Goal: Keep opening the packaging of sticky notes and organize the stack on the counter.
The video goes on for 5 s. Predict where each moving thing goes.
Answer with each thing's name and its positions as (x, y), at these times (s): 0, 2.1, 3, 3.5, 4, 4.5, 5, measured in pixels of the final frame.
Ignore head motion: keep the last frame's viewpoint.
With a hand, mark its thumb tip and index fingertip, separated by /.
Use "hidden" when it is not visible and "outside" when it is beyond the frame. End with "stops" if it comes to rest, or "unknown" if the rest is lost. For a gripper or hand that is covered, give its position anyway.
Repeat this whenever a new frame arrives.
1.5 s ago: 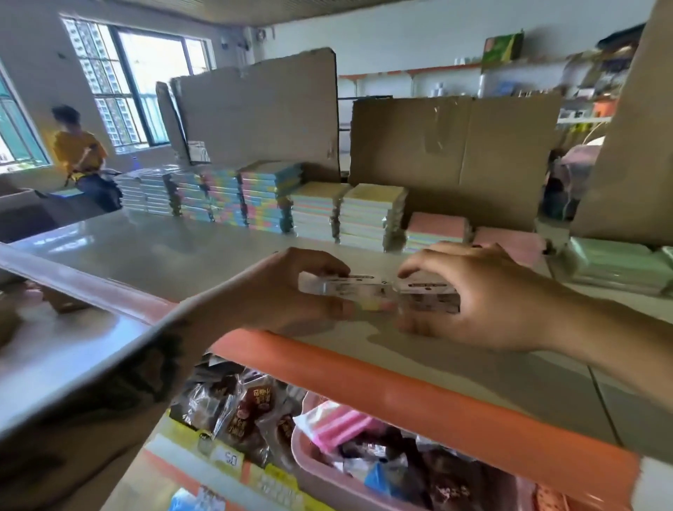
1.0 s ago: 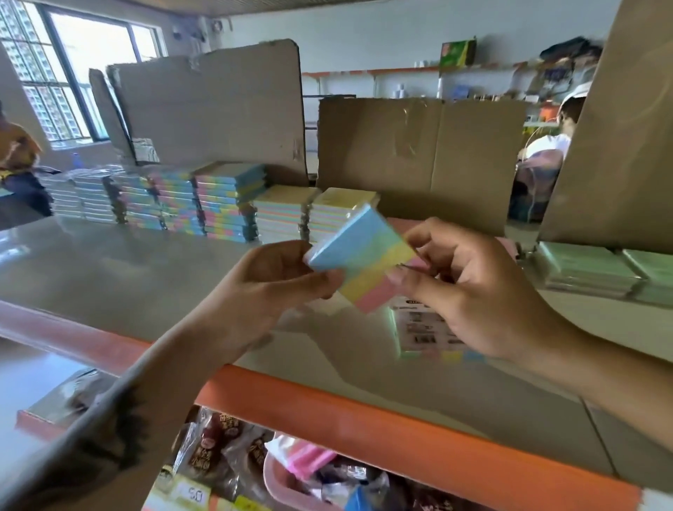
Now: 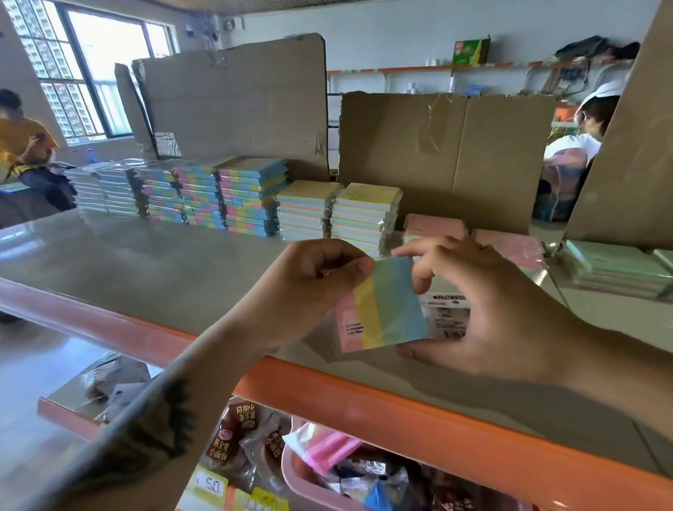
pastel striped sticky note pack: (381, 303) (160, 165) stops
green, pink, yellow and blue sticky note pack: (447, 319) (447, 319) (447, 319) (462, 329) (434, 303) (334, 278) (195, 225)
left hand: (368, 265)/(374, 275) (149, 185)/(165, 159) (193, 212)/(214, 175) (398, 326)/(418, 284) (397, 302)/(386, 306) (297, 260)/(308, 255) (202, 258)/(193, 193)
right hand: (401, 354)/(419, 291) (129, 284)/(176, 251) (167, 288)/(217, 259) (442, 374)/(435, 316) (435, 275)/(432, 289) (321, 270)/(337, 252) (185, 222)/(219, 217)

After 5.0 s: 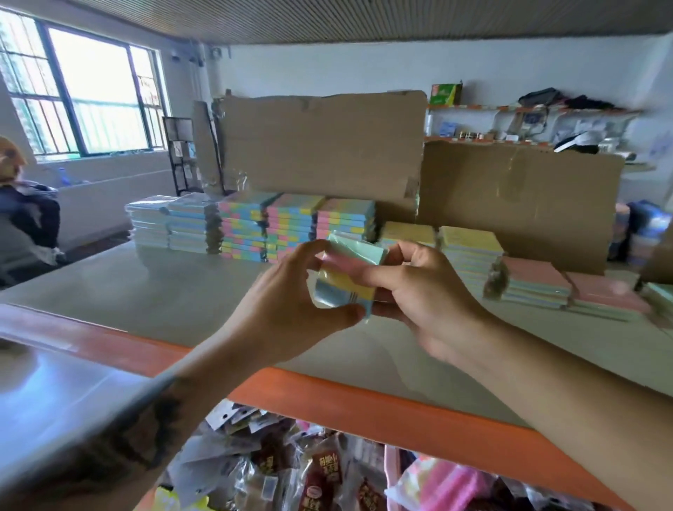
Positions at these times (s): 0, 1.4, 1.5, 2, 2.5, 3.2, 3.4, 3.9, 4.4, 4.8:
green, pink, yellow and blue sticky note pack: (347, 274) (250, 197) stops
left hand: (365, 310)/(343, 241) (245, 235)/(255, 182) (250, 242)/(254, 186) (255, 244)/(253, 182) (469, 382)/(442, 318) outside outside outside outside outside
right hand: (346, 273)/(387, 269) (258, 321)/(276, 292) (258, 319)/(276, 292) (262, 320)/(280, 289) (496, 380)/(480, 325) outside outside outside outside outside

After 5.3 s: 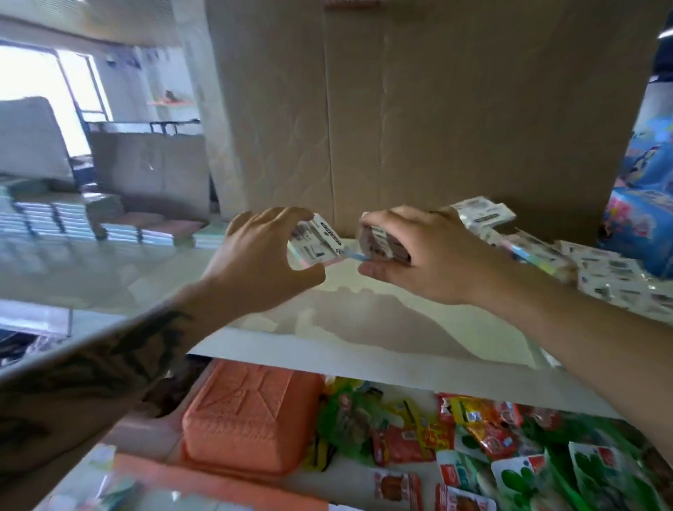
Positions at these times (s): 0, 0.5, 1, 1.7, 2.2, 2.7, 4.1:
pink, green, yellow and blue sticky note pack: (316, 241) (42, 276) outside (21, 267) (9, 259) (18, 237) (37, 248)
pink, yellow, green and blue sticky note pack: (383, 243) (169, 277) (95, 274) (85, 277) (87, 270) (102, 276) (102, 276)
left hand: (327, 267)/(313, 214) (46, 295)/(42, 249) outside (12, 290)/(40, 250) outside/(12, 269) outside/(2, 249) (15, 236)/(33, 248)
right hand: (359, 265)/(362, 220) (93, 298)/(135, 261) (11, 286)/(58, 261) (2, 277)/(53, 264) (18, 278)/(26, 256) (34, 243)/(38, 244) (22, 279)/(37, 232)

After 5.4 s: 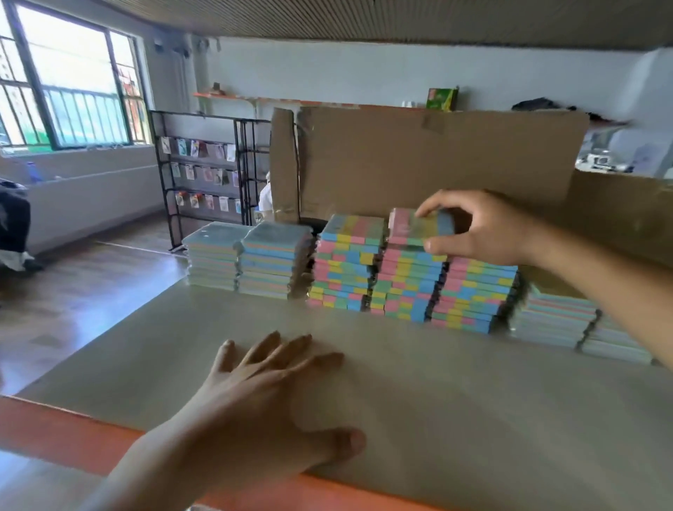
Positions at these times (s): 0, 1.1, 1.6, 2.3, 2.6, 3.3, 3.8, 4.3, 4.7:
pink, yellow, green and blue sticky note pack: outside outside outside outside outside outside outside (566, 290) (478, 241)
left hand: (364, 435)/(349, 333) (641, 487)/(548, 368) outside outside outside outside outside outside/(505, 368) (558, 496)/(477, 374)
right hand: (422, 245)/(416, 220) (579, 317)/(551, 267) outside outside outside outside outside (585, 340)/(562, 277) (475, 260)/(468, 236)

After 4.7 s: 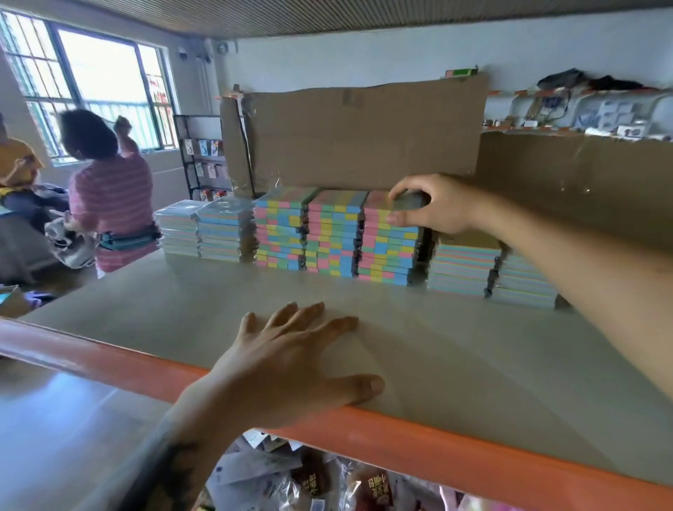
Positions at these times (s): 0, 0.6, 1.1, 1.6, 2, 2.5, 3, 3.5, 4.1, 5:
pastel striped sticky note pack: hidden hidden outside outside outside outside outside outside outside (666, 400)
left hand: (377, 384)/(359, 308) (409, 368)/(374, 294) outside unknown
right hand: (384, 218)/(386, 199) (445, 254)/(437, 203) outside unknown

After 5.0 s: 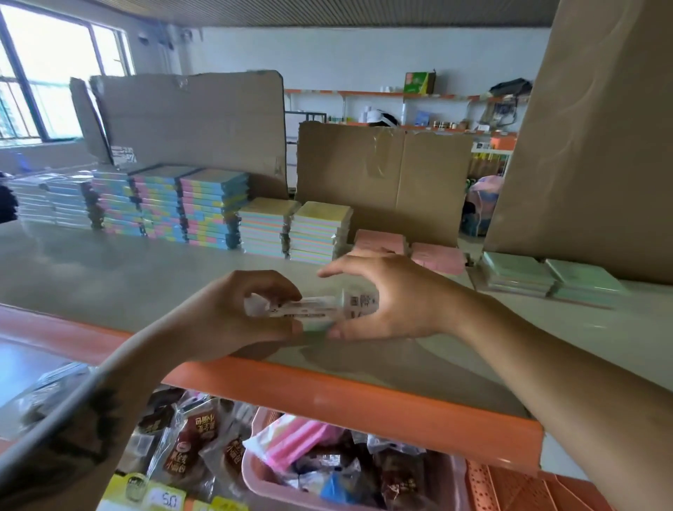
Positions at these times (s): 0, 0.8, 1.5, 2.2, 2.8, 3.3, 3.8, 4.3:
pastel striped sticky note pack: (298, 309) (293, 291) (269, 280) (203, 170) (213, 172) stops
pastel striped sticky note pack: (360, 301) (345, 305) (345, 305) (345, 305) (345, 305) (345, 305) (354, 309) (298, 292)
left hand: (301, 328)/(302, 302) (290, 284)/(290, 296) (260, 297)/(263, 298) (122, 291)/(151, 250) (118, 289)/(150, 251) (254, 316)/(280, 271) (301, 325)/(315, 288) (279, 287)/(278, 276)
right hand: (326, 338)/(318, 273) (309, 311)/(319, 250) (272, 323)/(272, 265) (198, 180)/(197, 167) (202, 190)/(203, 163) (280, 284)/(297, 252) (330, 322)/(349, 291) (279, 284)/(290, 278)

